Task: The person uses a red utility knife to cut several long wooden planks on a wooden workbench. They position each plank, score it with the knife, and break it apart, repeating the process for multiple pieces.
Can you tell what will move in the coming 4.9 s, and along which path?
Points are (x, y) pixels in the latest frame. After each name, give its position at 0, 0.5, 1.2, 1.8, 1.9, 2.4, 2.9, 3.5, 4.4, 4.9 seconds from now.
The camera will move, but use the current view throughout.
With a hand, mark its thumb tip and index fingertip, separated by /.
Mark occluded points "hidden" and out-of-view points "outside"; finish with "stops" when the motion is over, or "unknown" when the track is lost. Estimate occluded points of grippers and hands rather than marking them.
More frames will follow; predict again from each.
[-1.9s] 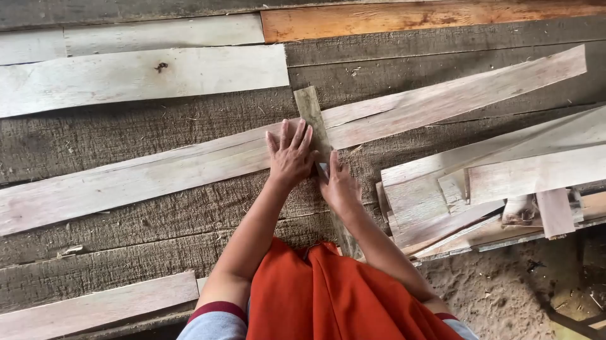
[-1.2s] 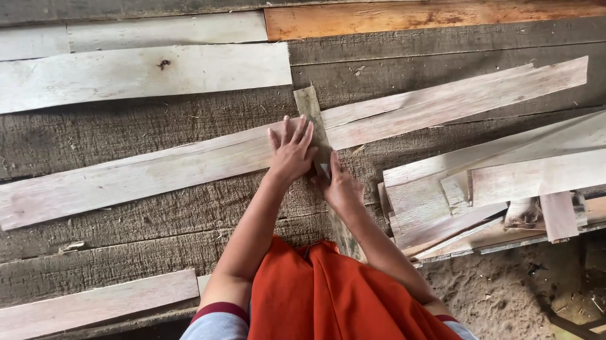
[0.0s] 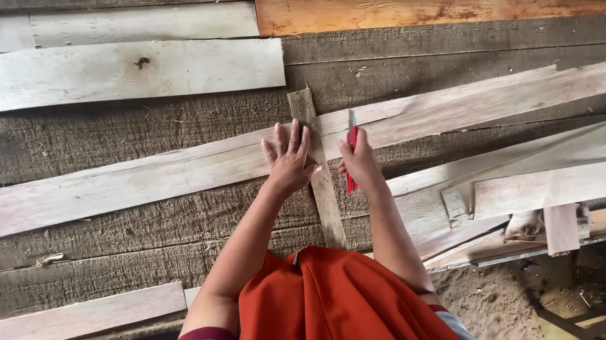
red utility knife: (351, 153) (324, 138) hidden hidden hidden (343, 182) hidden hidden hidden hidden
long pale pink wooden plank: (151, 178) (149, 176) (145, 178) (145, 183) (142, 182) (140, 183) (137, 178) (145, 172) stops
right hand: (340, 144)/(349, 136) (317, 145)/(324, 115) (319, 148)/(322, 119) (325, 172)/(326, 143) (328, 181)/(328, 150) (336, 187)/(340, 157) (317, 147)/(320, 117) (319, 153)/(320, 124) (340, 190)/(341, 162) (318, 147)/(320, 117)

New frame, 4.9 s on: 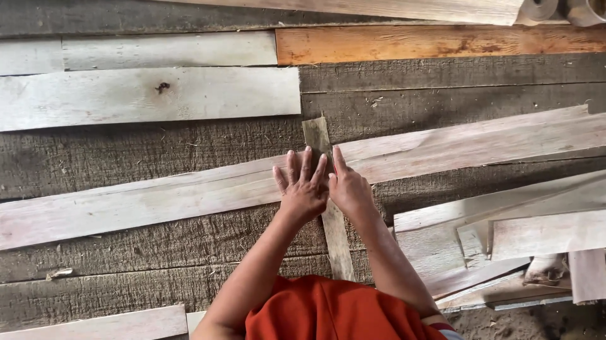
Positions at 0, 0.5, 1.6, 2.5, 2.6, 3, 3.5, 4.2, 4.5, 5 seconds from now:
red utility knife: hidden hidden (357, 230) (357, 230) (357, 230) (357, 230) (357, 230) (357, 230) (362, 240) (345, 189)
long pale pink wooden plank: (156, 201) (153, 202) (157, 204) (151, 204) (147, 206) (143, 206) (149, 203) (147, 202) (156, 205) (154, 204)
wide pale wooden offcut: hidden hidden (496, 147) (485, 116) (476, 116) (469, 114) (440, 119) (478, 98) (458, 106) (458, 106)
right hand: (330, 179)/(333, 148) (333, 198)/(337, 167) (377, 188)/(398, 178) (398, 157)/(404, 152) (390, 161)/(395, 156) (381, 149)/(394, 147) (376, 156)/(388, 154) (386, 146)/(394, 145) (345, 217)/(357, 205) (339, 192)/(342, 188)

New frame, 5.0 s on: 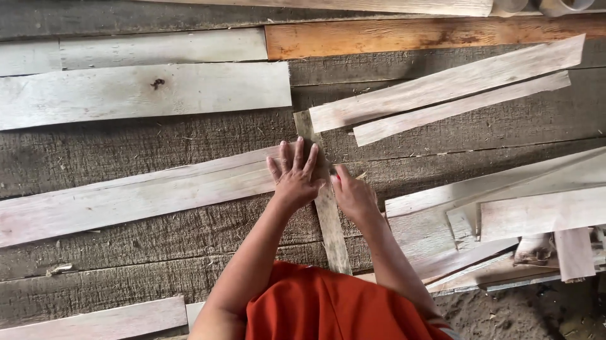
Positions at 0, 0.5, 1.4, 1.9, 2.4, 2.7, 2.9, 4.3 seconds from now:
red utility knife: (336, 177) (325, 146) (328, 145) (348, 226) (354, 189) (352, 183) (325, 181) (232, 188)
long pale pink wooden plank: (151, 195) (147, 195) (151, 194) (154, 195) (140, 205) (143, 202) (141, 204) (125, 204)
left hand: (324, 185)/(316, 149) (322, 183)/(316, 149) (324, 184)/(316, 150) (325, 185)/(316, 149) (314, 184)/(309, 152) (263, 201)/(262, 193) (249, 207)/(236, 198) (186, 220)/(180, 213)
right hand: (331, 180)/(334, 177) (327, 156)/(331, 146) (329, 154)/(332, 150) (333, 196)/(338, 187) (346, 191)/(352, 190) (350, 186)/(354, 180) (318, 187)/(326, 174) (227, 199)/(235, 188)

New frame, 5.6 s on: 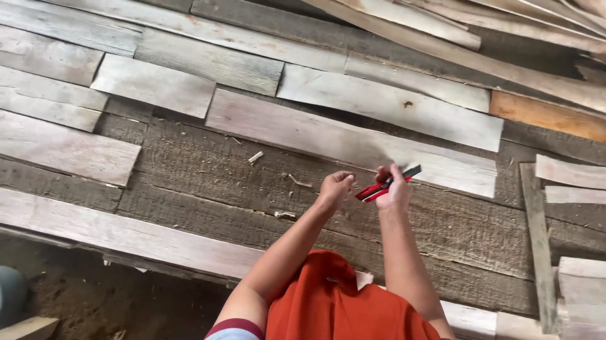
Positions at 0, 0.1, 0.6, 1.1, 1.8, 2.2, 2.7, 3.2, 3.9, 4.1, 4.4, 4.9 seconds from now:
red utility knife: (387, 184) (385, 183) (307, 141) (277, 120) (265, 111) (264, 110) (265, 110) (266, 113) (292, 122) (292, 123) (292, 122) (257, 93)
long pale pink wooden plank: (346, 144) (346, 144) (346, 144) (344, 140) (334, 126) (332, 123) (328, 120) (325, 117) (331, 122) (332, 121) (332, 121) (324, 115)
left hand: (353, 176)/(355, 175) (334, 177)/(336, 172) (246, 138)/(237, 119) (213, 110)/(212, 92) (214, 107)/(212, 90) (218, 105)/(217, 92) (211, 107)/(216, 92) (208, 104)/(216, 93) (260, 105)/(252, 89) (260, 106)/(251, 89) (259, 106)/(251, 88) (255, 103)/(249, 82)
right hand: (393, 164)/(393, 168) (391, 164)/(393, 168) (300, 143)/(305, 139) (258, 133)/(259, 107) (249, 122)/(242, 96) (248, 120)/(242, 94) (249, 118)/(243, 95) (250, 120)/(246, 97) (272, 123)/(282, 102) (272, 123)/(283, 103) (273, 123)/(282, 103) (246, 97)/(252, 90)

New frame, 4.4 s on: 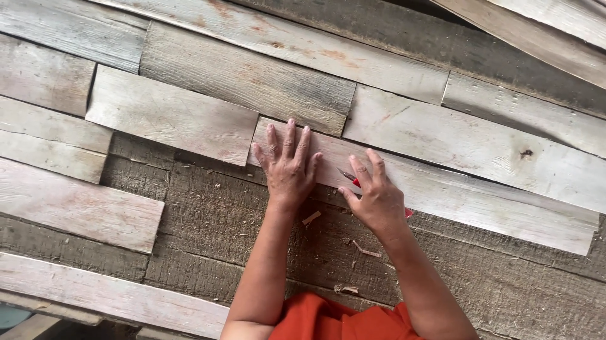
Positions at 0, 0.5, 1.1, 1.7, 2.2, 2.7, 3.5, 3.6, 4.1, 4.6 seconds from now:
red utility knife: (367, 189) (320, 144) (277, 115) (274, 114) (274, 115) (298, 134) (396, 197) (401, 200) (423, 191) (446, 211)
long pale pink wooden plank: (423, 189) (417, 189) (410, 186) (410, 186) (410, 186) (410, 186) (416, 190) (416, 190) (423, 190) (430, 194)
left hand: (319, 155)/(309, 129) (314, 153)/(309, 125) (313, 164)/(309, 135) (311, 165)/(307, 138) (310, 166)/(304, 138) (313, 165)/(304, 133) (320, 155)/(309, 131) (318, 155)/(311, 132) (355, 169)/(346, 142) (353, 170)/(347, 142)
right hand: (340, 187)/(354, 157) (305, 150)/(314, 139) (265, 119)/(261, 110) (265, 120)/(259, 108) (266, 121)/(260, 109) (288, 140)/(292, 127) (373, 208)/(392, 171) (376, 206)/(394, 170) (415, 193)/(422, 185) (436, 199)/(435, 190)

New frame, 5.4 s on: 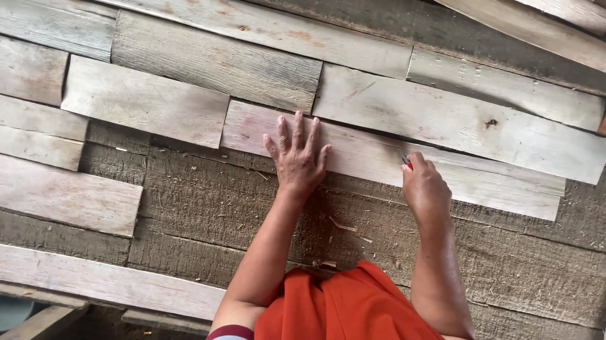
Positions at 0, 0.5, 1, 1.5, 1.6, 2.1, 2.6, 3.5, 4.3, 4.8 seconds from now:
red utility knife: (410, 165) (405, 153) (253, 100) (246, 91) (246, 90) (243, 89) (271, 91) (395, 173) (468, 205) (479, 197)
long pale pink wooden plank: (390, 161) (389, 160) (386, 157) (376, 155) (376, 155) (376, 155) (376, 155) (393, 160) (406, 171) (423, 177)
left hand: (329, 146)/(318, 119) (302, 128)/(282, 102) (293, 130)/(277, 105) (295, 135)/(286, 109) (294, 134)/(285, 108) (294, 134)/(284, 105) (298, 132)/(280, 101) (320, 139)/(310, 114) (371, 172)/(369, 149) (433, 165)/(434, 138)
right hand: (405, 169)/(409, 162) (395, 159)/(401, 155) (243, 108)/(241, 100) (240, 104)/(239, 98) (241, 102)/(239, 97) (238, 102)/(236, 95) (263, 101)/(266, 90) (372, 174)/(380, 150) (450, 196)/(462, 178) (470, 198)/(472, 175)

